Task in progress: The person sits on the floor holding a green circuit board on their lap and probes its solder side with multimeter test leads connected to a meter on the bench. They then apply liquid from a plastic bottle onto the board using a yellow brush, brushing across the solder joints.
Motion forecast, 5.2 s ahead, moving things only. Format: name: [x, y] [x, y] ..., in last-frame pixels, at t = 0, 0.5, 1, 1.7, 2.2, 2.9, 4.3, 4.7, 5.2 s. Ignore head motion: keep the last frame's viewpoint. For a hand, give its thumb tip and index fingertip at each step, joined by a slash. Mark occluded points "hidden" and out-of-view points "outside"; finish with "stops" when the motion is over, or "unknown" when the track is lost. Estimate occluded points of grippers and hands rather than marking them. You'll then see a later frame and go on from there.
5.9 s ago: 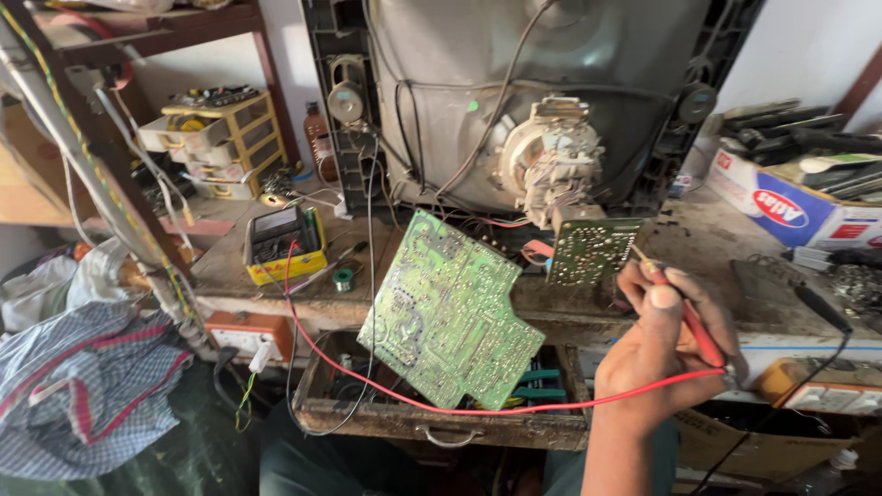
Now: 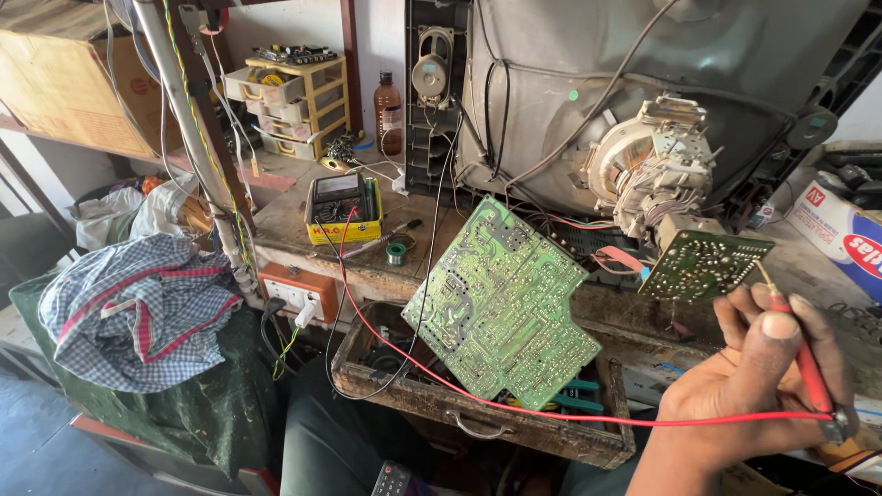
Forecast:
red multimeter probe: [802, 355] [800, 350] [707, 475] outside outside outside outside hidden hidden
grey test probe with black lead: hidden hidden hidden hidden hidden hidden [444, 228] [612, 449] [620, 404]
black remote control: hidden hidden outside [337, 398] [379, 338] [380, 351] stops
black power plug: [273, 306] [273, 306] [273, 306] [273, 306] [273, 306] [266, 322] [239, 459] stops

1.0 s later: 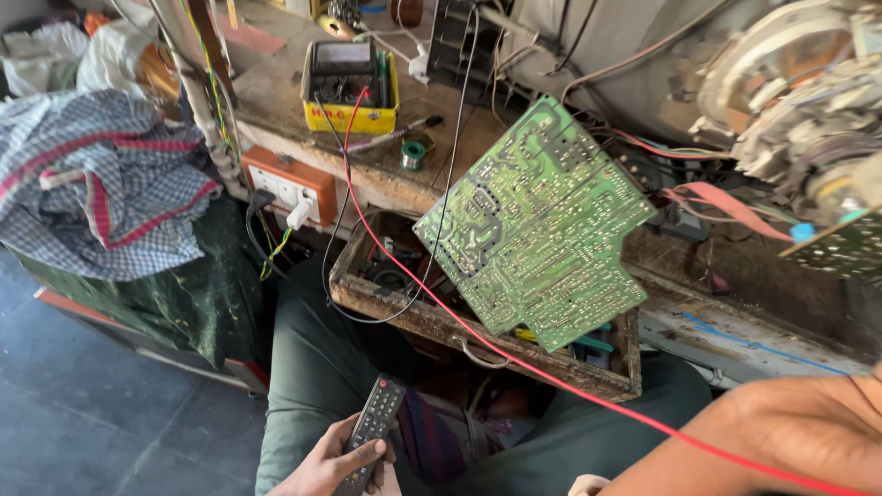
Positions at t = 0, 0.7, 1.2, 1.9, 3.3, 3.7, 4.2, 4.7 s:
red multimeter probe: [733, 433] [621, 471] [619, 464] [683, 483] [641, 463] hidden hidden hidden
grey test probe with black lead: hidden hidden hidden hidden [502, 123] [636, 396] [654, 354] [649, 355]
black remote control: [372, 430] [336, 308] [385, 248] [386, 263] stops
black power plug: [260, 200] [260, 200] [260, 200] [251, 213] [227, 359] stops
left hand: [378, 442]/[383, 430] [332, 317]/[328, 285] [395, 243]/[378, 233] [242, 227]/[243, 225] [522, 225]/[529, 202] [566, 436]/[573, 408] [515, 355]/[489, 308] [517, 356]/[483, 296]

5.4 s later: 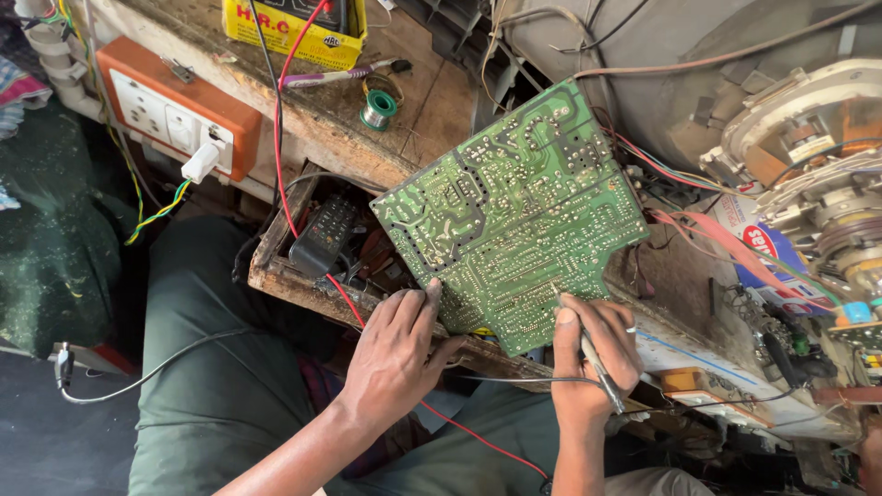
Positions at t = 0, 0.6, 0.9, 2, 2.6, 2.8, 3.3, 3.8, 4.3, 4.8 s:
grey test probe with black lead: [593, 355] [594, 355] [599, 357] [598, 353] [595, 354] [594, 356] [566, 366] [559, 372] [557, 367] [568, 372]
right hand: [569, 308]/[571, 296] [568, 309]/[574, 295] [564, 312]/[578, 297] [564, 312]/[574, 293] [558, 313]/[569, 297] [558, 315]/[568, 299] [533, 326]/[541, 311] [522, 330]/[530, 320] [519, 329]/[526, 316] [525, 331]/[530, 324]

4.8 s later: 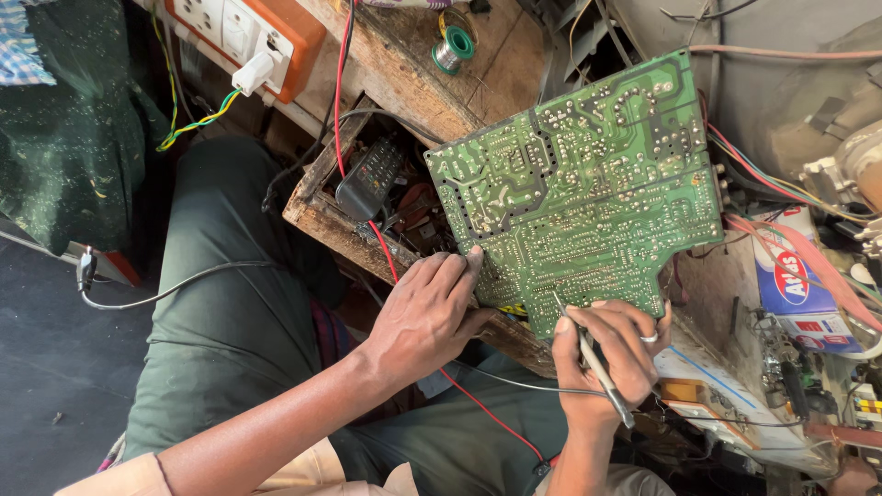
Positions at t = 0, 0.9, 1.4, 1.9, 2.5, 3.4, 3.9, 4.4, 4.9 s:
grey test probe with black lead: [597, 365] [585, 362] [582, 361] [584, 363] [588, 362] [578, 361] [580, 364] [566, 363] [564, 366]
right hand: [558, 316]/[565, 309] [550, 317]/[558, 309] [550, 315]/[557, 307] [549, 315]/[555, 308] [553, 315]/[560, 309] [545, 314]/[550, 309] [546, 315]/[549, 311] [538, 316]/[543, 311] [540, 321]/[548, 308]

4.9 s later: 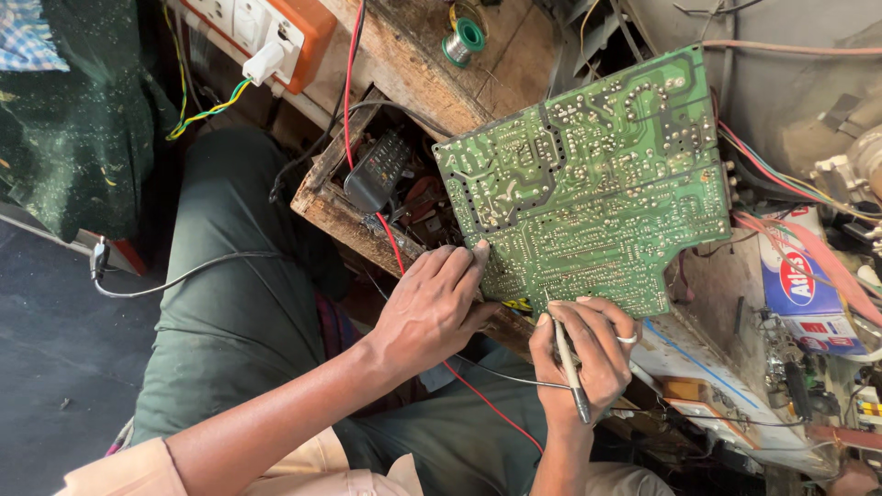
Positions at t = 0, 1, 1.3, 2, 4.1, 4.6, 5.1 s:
large green circuit board: [583, 187] [583, 188] [583, 185] [582, 191] [510, 247] [552, 209] [548, 206]
grey test probe with black lead: [568, 361] [564, 357] [566, 361] [605, 390] hidden [484, 454] [484, 454]
right hand: [545, 316]/[553, 303] [541, 316]/[550, 303] [542, 317]/[549, 305] [579, 332]/[590, 323] [527, 389]/[533, 383] [588, 366]/[589, 357] [581, 347]/[587, 333]

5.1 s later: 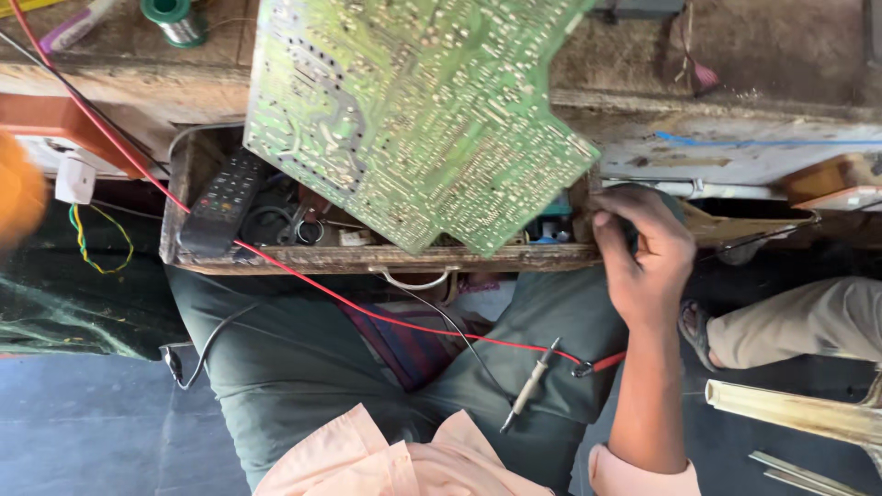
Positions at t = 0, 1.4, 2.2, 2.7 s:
large green circuit board: [420, 96] [420, 96] [435, 99] [427, 167]
plastic bottle of amber liquid: hidden [418, 340] [407, 344] [361, 341]
right hand: [602, 215]/[598, 196] [554, 207]/[553, 193] [542, 200]/[532, 216] [500, 230]/[495, 245]

